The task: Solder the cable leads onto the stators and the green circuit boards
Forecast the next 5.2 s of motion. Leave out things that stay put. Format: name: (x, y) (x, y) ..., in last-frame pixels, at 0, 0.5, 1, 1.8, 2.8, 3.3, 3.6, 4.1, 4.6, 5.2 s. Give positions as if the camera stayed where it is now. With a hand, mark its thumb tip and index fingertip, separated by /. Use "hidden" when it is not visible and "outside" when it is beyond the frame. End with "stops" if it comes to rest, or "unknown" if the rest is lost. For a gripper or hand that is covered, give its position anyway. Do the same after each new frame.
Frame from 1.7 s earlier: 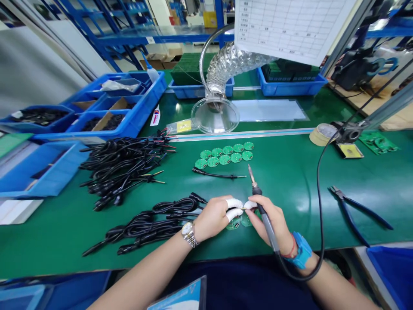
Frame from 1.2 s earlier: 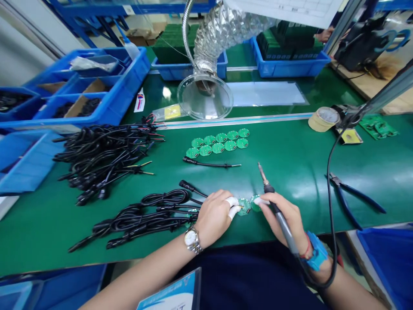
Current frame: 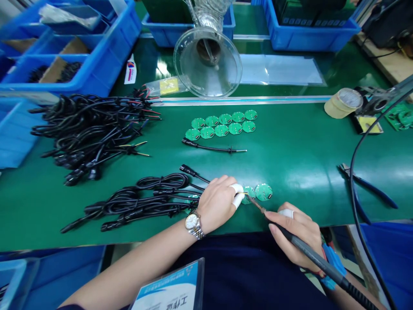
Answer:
soldering iron: (297, 242) (304, 244) (288, 224) (302, 255) (295, 255) (304, 261) (302, 258) (301, 255) (299, 257) (313, 248)
left hand: (243, 194)/(241, 195) (242, 195)/(240, 195) (245, 195)/(245, 197) (243, 199)/(240, 200) (243, 198)/(240, 201) (243, 198)/(240, 200) (243, 202)/(240, 204) stops
right hand: (275, 224)/(265, 216) (281, 224)/(273, 213) (271, 211)/(268, 198) (280, 233)/(273, 225) (271, 233)/(265, 225) (285, 237)/(276, 231) (282, 237)/(274, 231) (279, 234)/(269, 229) (277, 235)/(268, 230) (291, 228)/(284, 222)

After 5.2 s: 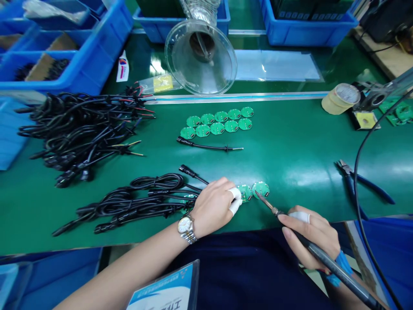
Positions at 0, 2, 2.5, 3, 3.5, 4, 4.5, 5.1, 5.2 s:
soldering iron: (310, 245) hidden (300, 204) (284, 186) (297, 199) (308, 213) (305, 214) (311, 220) (308, 219)
long bundled black cable: hidden (102, 108) (37, 92) (193, 151) (190, 149) stops
left hand: (239, 199)/(236, 203) (118, 99)/(113, 96) (65, 51)/(72, 21) (249, 185)/(254, 184) (246, 187)/(244, 189) stops

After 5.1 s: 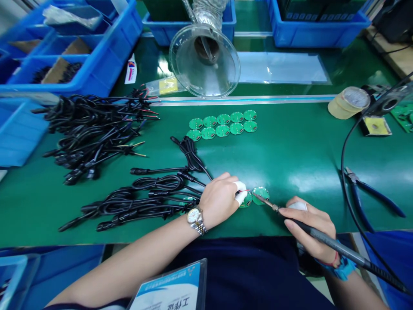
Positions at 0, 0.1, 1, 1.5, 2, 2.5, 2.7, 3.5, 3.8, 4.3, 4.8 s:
soldering iron: (311, 232) (309, 230) (302, 232) (301, 236) (300, 238) (303, 240) (302, 240) (314, 227) (311, 229) (308, 229) (305, 234)
right hand: (290, 221)/(281, 214) (286, 220)/(278, 212) (281, 220)/(271, 212) (280, 222)/(270, 216) (280, 222)/(270, 215) (280, 223)/(270, 217) (279, 223)/(269, 216) (293, 219)/(291, 209) (288, 220)/(283, 213) (285, 221)/(279, 213) (284, 224)/(277, 216)

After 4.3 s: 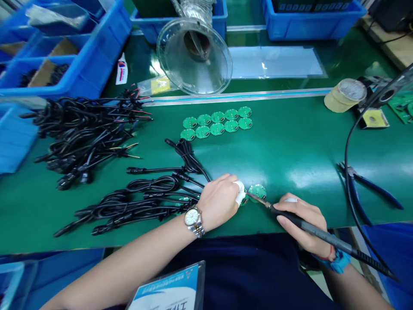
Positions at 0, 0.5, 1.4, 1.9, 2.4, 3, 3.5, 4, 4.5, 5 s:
soldering iron: (305, 226) (301, 231) (303, 231) (296, 239) (300, 232) (306, 223) (307, 222) (379, 204) (368, 125) (310, 175)
right hand: (282, 218)/(276, 210) (280, 221)/(273, 214) (283, 220)/(275, 213) (277, 224)/(267, 216) (279, 218)/(271, 212) (283, 214)/(275, 209) (284, 215)/(276, 208) (337, 191)/(336, 182) (349, 115)/(354, 105) (291, 168)/(290, 157)

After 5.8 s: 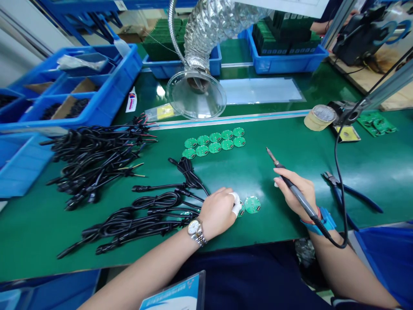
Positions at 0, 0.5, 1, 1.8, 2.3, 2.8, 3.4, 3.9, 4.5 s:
soldering iron: (293, 188) (291, 186) (291, 186) (283, 186) (278, 193) (283, 195) (306, 222) (301, 248) (299, 248)
short black cable with connector: (161, 187) (168, 183) (120, 180) (232, 185) (215, 178) (217, 177) (211, 188) stops
left hand: (237, 204)/(235, 210) (184, 185)/(185, 180) (139, 180)/(141, 177) (239, 188)/(243, 182) (250, 190)/(251, 187) (251, 188)/(254, 186) (249, 205)/(246, 206) stops
right hand: (277, 181)/(274, 172) (277, 182)/(274, 172) (276, 181)/(274, 171) (266, 189)/(267, 176) (258, 193)/(263, 177) (262, 192)/(267, 178) (290, 214)/(288, 206) (281, 231)/(272, 223) (280, 233)/(271, 224)

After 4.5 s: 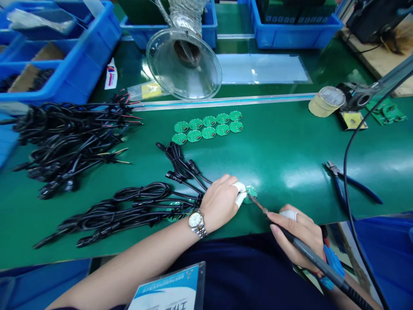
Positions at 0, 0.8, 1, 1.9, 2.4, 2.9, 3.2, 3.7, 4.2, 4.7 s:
soldering iron: (297, 242) (301, 235) (299, 231) (295, 251) (294, 250) (307, 255) (305, 253) (301, 252) (300, 251) (310, 257)
left hand: (244, 194)/(241, 196) (244, 194)/(241, 196) (244, 193)/(241, 198) (245, 197)/(241, 199) (245, 197)/(241, 199) (245, 199)/(242, 200) (245, 200)/(240, 205) stops
right hand: (277, 225)/(268, 217) (282, 221)/(281, 207) (280, 218)/(282, 203) (274, 231)/(268, 223) (275, 230)/(268, 222) (287, 233)/(280, 225) (285, 234)/(276, 227) (281, 232)/(272, 227) (280, 232)/(272, 226) (288, 234)/(281, 227)

